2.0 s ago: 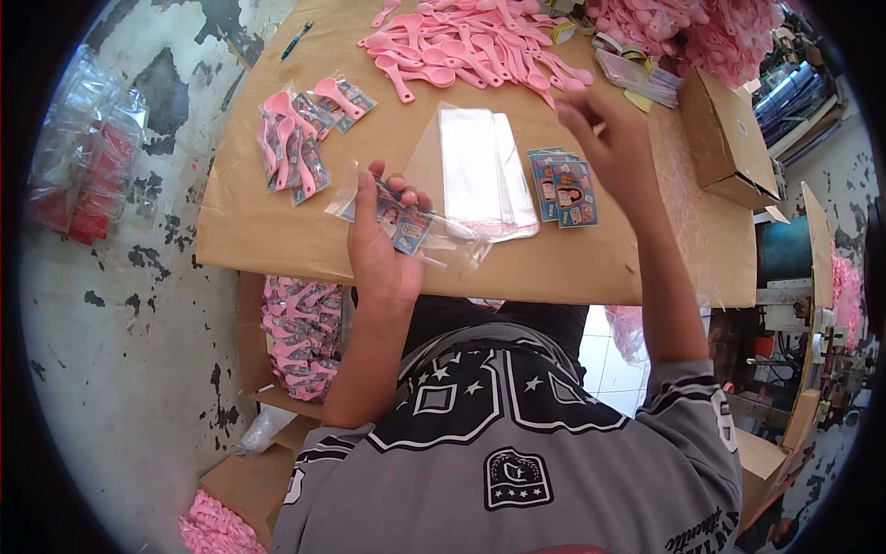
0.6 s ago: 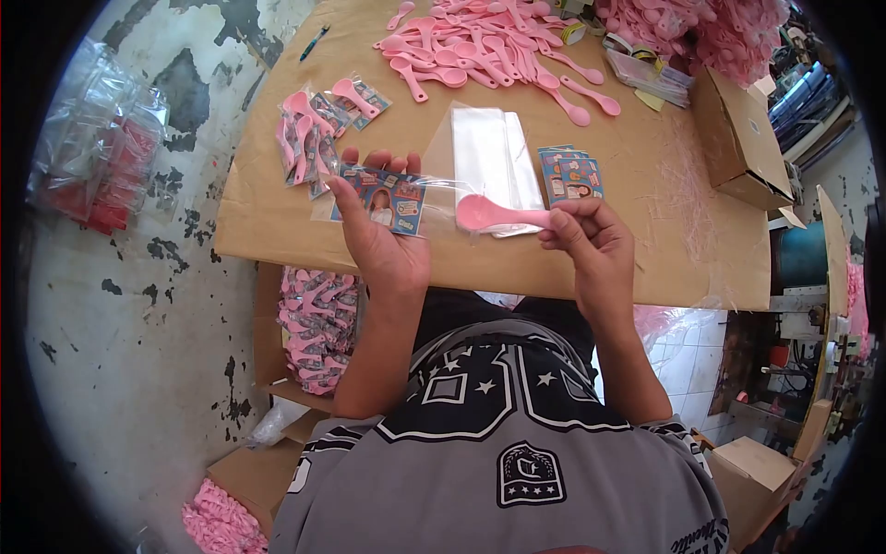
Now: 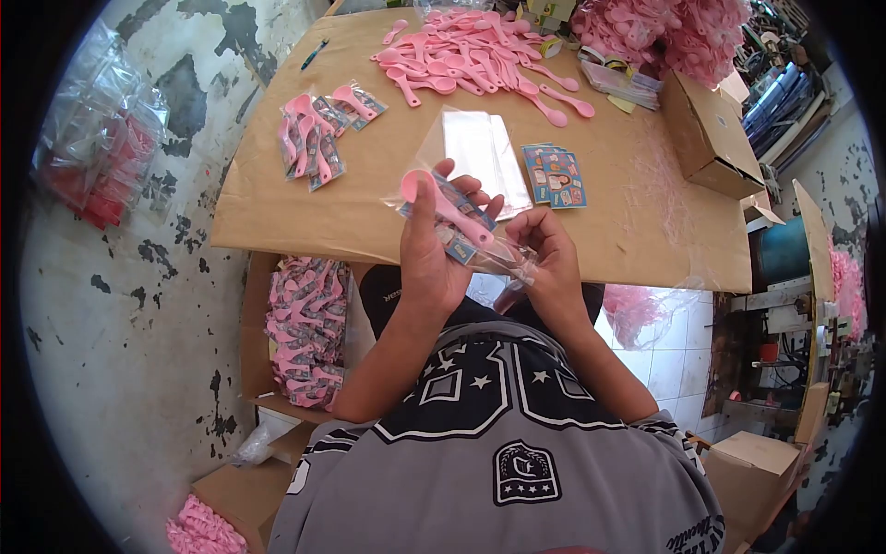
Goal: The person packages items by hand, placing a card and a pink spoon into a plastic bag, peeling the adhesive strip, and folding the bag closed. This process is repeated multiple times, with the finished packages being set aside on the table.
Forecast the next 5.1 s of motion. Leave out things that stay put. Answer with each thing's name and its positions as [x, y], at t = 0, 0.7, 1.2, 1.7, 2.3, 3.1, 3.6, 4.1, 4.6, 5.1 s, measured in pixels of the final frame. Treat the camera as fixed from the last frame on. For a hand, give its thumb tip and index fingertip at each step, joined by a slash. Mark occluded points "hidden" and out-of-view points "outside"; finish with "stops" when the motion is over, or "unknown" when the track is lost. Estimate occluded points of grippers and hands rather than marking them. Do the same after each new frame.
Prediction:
clear plastic bag with picture card: [460, 229] [476, 236] [515, 211] [502, 229] [472, 253] [483, 221] [519, 215] [516, 221] [515, 231] [518, 216]
pink plastic spoon: [447, 209] [467, 206] [516, 176] hidden hidden [494, 189] [524, 186] hidden hidden hidden
thin adhesive backing strip: hidden hidden hidden [526, 160] [492, 186] hidden hidden hidden hidden hidden
left hand: [413, 184]/[446, 166] [458, 173]/[489, 163] [501, 190]/[504, 166] [511, 217]/[504, 172] [479, 254]/[474, 198] [483, 192]/[486, 176] [518, 191]/[516, 175] [507, 199]/[506, 181] [483, 206]/[489, 199] [507, 222]/[508, 179]
right hand: [495, 253]/[513, 231] [542, 232]/[529, 205] [532, 213]/[548, 162] [545, 191]/[557, 162] [500, 193]/[501, 180] [517, 190]/[512, 190] [547, 182]/[542, 182] [542, 194]/[539, 188] [550, 198]/[542, 195] [537, 205]/[548, 176]

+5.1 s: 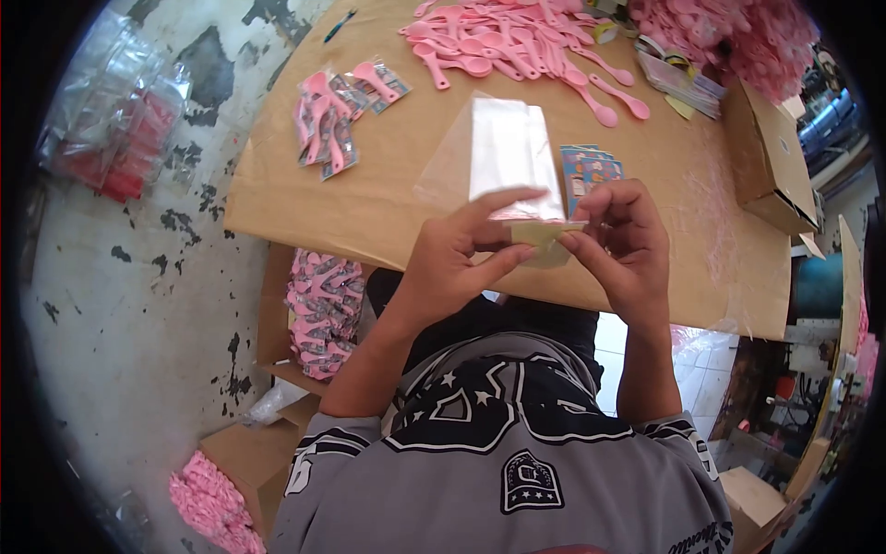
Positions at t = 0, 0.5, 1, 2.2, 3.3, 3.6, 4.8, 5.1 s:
clear plastic bag with picture card: [543, 241] [365, 121] stops
pink plastic spoon: [622, 97] [622, 97] [622, 97] [622, 97] [622, 97] [622, 97] [622, 97] [600, 81]
blue picture card: [595, 172] [595, 172] [620, 183] [556, 199] [534, 183] [527, 175] [421, 198] [443, 221]
clear plastic bag: [446, 161] [446, 161] [456, 142] [492, 178] [514, 188] [528, 185] [432, 205] [453, 228]
left hand: [526, 252]/[535, 200] [371, 142]/[366, 110] [448, 151]/[428, 149] [488, 161]/[481, 149] [512, 175]/[506, 158] [530, 193]/[528, 167] [389, 154]/[413, 143] [416, 172]/[447, 160]
right hand: [566, 238]/[584, 203] [630, 184]/[648, 180] [618, 183]/[627, 191] [574, 209]/[570, 198] [573, 201]/[577, 190] [558, 192]/[557, 185] [582, 165]/[585, 157] [598, 87]/[593, 70]

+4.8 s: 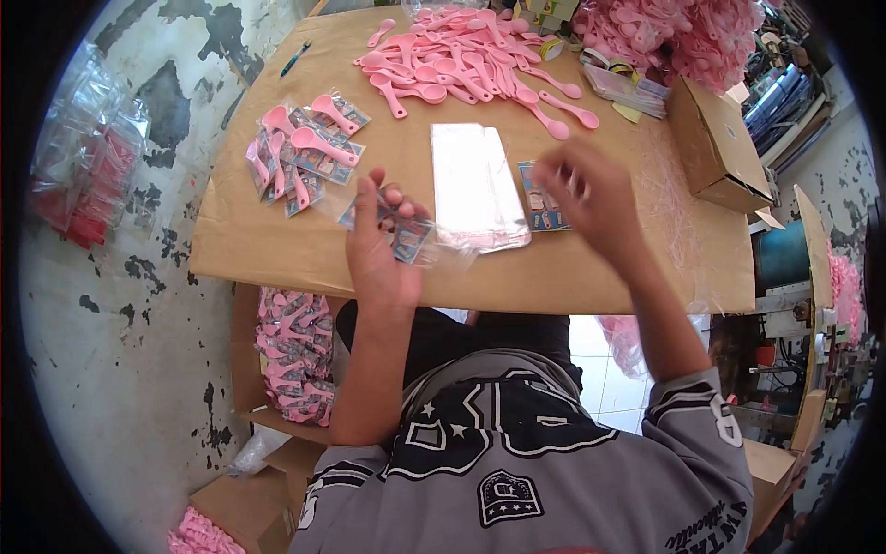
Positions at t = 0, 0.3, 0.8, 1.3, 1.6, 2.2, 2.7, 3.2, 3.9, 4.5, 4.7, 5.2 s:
pink plastic spoon: [570, 109] [550, 97] [589, 109] [468, 226] [443, 221] [462, 221] [494, 291] [489, 296] [483, 301] [495, 306] [499, 308] [509, 312]
blue picture card: [392, 226] [415, 242] [366, 218] [397, 212] [449, 229] [460, 235] [495, 251] [502, 269] [488, 262] [504, 258] [508, 258] [509, 269]
clear plastic bag: [404, 231] [426, 249] [382, 224] [416, 218] [457, 232] [462, 239] [500, 240] [505, 258] [489, 257] [507, 257] [510, 257] [511, 272]
thin adhesive backing strip: hidden hidden hidden hidden hidden hidden hidden [518, 193] [715, 226] hidden hidden hidden
left hand: [359, 184]/[381, 172] [388, 200]/[415, 186] [330, 186]/[360, 165] [364, 187]/[394, 157] [413, 194]/[453, 176] [458, 189]/[495, 177] [508, 229]/[512, 205] [513, 254]/[503, 187] [498, 236]/[485, 200] [508, 231]/[510, 209] [498, 232]/[502, 211] [484, 245]/[483, 238]
right hand: [544, 179]/[546, 171] [548, 103]/[543, 87] [602, 99]/[609, 87] [522, 252]/[529, 244] [501, 258]/[518, 242] [517, 264]/[498, 241] [522, 240]/[532, 189] [529, 205]/[528, 182] [710, 193]/[703, 175] [539, 224]/[534, 214] [545, 226]/[536, 219] [558, 244]/[546, 243]

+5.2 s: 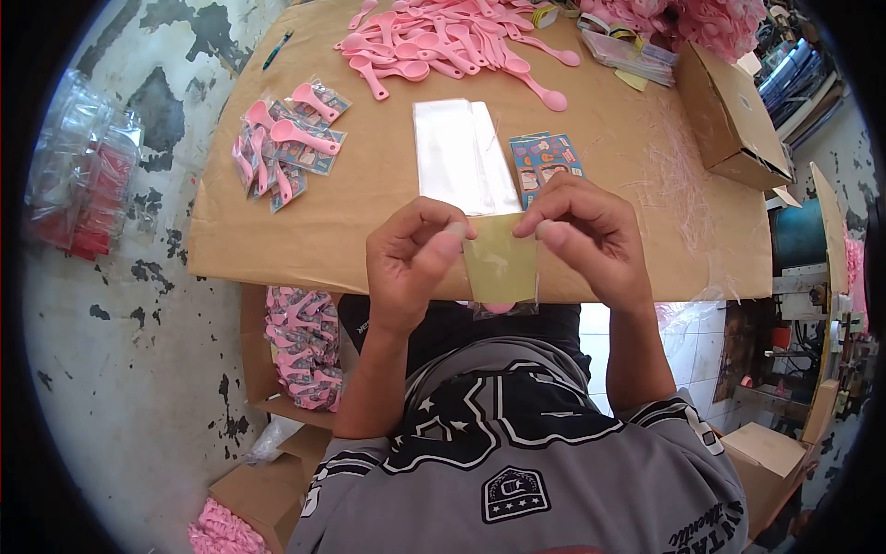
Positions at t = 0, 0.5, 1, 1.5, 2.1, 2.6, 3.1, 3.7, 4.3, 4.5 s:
pink plastic spoon: [498, 305] [353, 137] [316, 119] stops
blue picture card: [500, 256] [407, 184] [327, 127] stops
clear plastic bag: [500, 260] [359, 137] [318, 122] stops
blue picture card: [548, 162] [548, 162] [555, 167] [611, 140] [462, 204] [470, 190] [483, 167] [421, 181] [438, 221] [445, 221]
clear plastic bag: [446, 152] [446, 152] [443, 162] [409, 160] [421, 188] [340, 146] [410, 168] [429, 186] [451, 219] [458, 224]
clear plastic bag: hidden hidden hidden [419, 164] [431, 218] [424, 171] stops
left hand: [460, 235]/[459, 228] [353, 163]/[349, 124] [428, 176]/[402, 178] [402, 159]/[393, 160] [414, 171]/[412, 197] [315, 153]/[337, 146] [402, 164]/[423, 150] [426, 187]/[445, 171] [411, 182]/[386, 117] [421, 175]/[419, 121]
right hand: [546, 231]/[530, 231] [614, 157]/[616, 142] [565, 169]/[583, 174] [612, 142]/[605, 155] [475, 216]/[480, 206] [481, 207]/[490, 201] [499, 187]/[491, 182] [484, 191]/[484, 183] [469, 223]/[485, 236] [473, 227]/[501, 240]

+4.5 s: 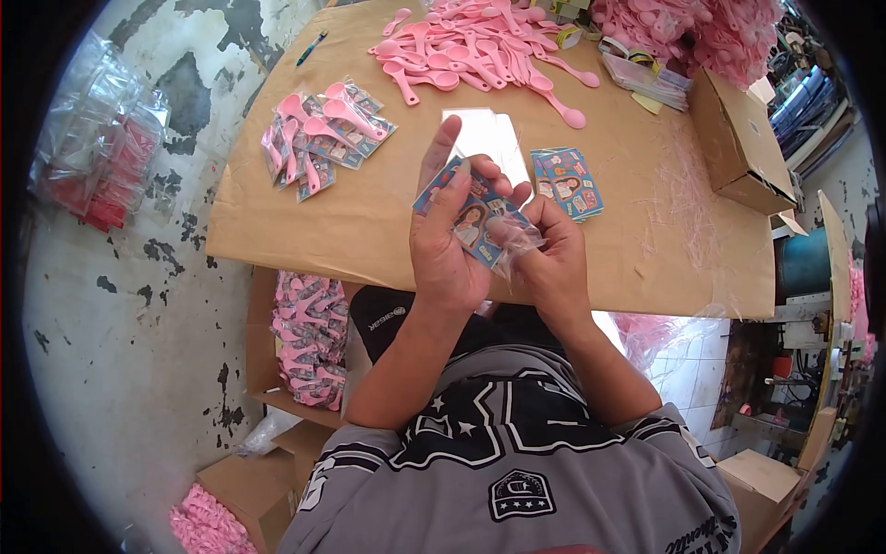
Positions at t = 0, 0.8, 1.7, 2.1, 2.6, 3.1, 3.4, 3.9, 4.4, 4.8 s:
pink plastic spoon: [573, 71] [573, 71] [589, 91] [505, 203] [499, 202] [504, 197] [502, 197] [497, 199] [494, 196] [478, 195]
blue picture card: [473, 213] [397, 215] [368, 209] [363, 190] [380, 181] [390, 167] [392, 167] [390, 169] [407, 169] [416, 172]
clear plastic bag: [482, 222] [411, 220] [387, 215] [381, 192] [397, 184] [411, 172] [408, 172] [406, 176] [423, 179] [437, 185]
left hand: [455, 171]/[454, 124] [365, 174]/[381, 164] [335, 179]/[356, 162] [314, 175]/[339, 144] [327, 167]/[356, 132] [338, 154]/[364, 112] [339, 151]/[365, 117] [336, 151]/[364, 116] [365, 148]/[392, 115] [380, 147]/[407, 119]
right hand: [496, 225]/[520, 239] [491, 174]/[497, 154] [587, 60]/[580, 41] [555, 214]/[562, 208] [551, 219]/[559, 212] [562, 218]/[569, 212] [557, 219]/[565, 212] [551, 223]/[559, 215] [554, 215]/[560, 206] [540, 222]/[542, 208]

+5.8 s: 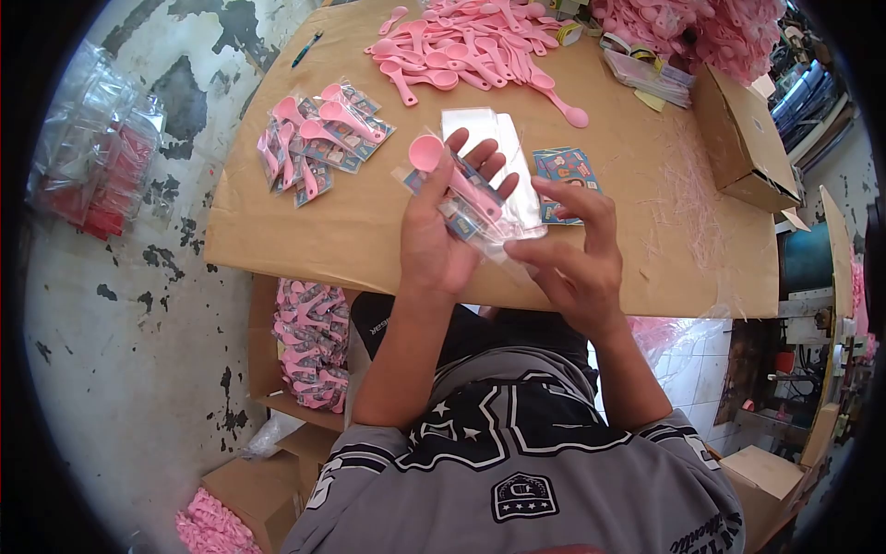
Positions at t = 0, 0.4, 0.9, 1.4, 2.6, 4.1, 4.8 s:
pink plastic spoon: [457, 180] [466, 195] [499, 210] [524, 195] [547, 248] hidden [556, 227]
blue picture card: [457, 201] [470, 206] [497, 225] [520, 245] [534, 280] [526, 260] [559, 274]
clear plastic bag: [467, 212] [480, 223] [505, 240] [521, 226] [537, 270] [526, 260] [560, 271]
left hand: [438, 157]/[462, 136] [450, 160]/[489, 144] [489, 172]/[529, 167] [531, 208]/[535, 178] [550, 257]/[543, 197] [528, 224]/[532, 201] [516, 235]/[527, 234]
right hand: [522, 260]/[518, 241] [543, 233]/[527, 199] [530, 248]/[513, 225] [542, 218]/[548, 179] [614, 181]/[623, 169] [564, 228]/[555, 224] [599, 239]/[586, 236]

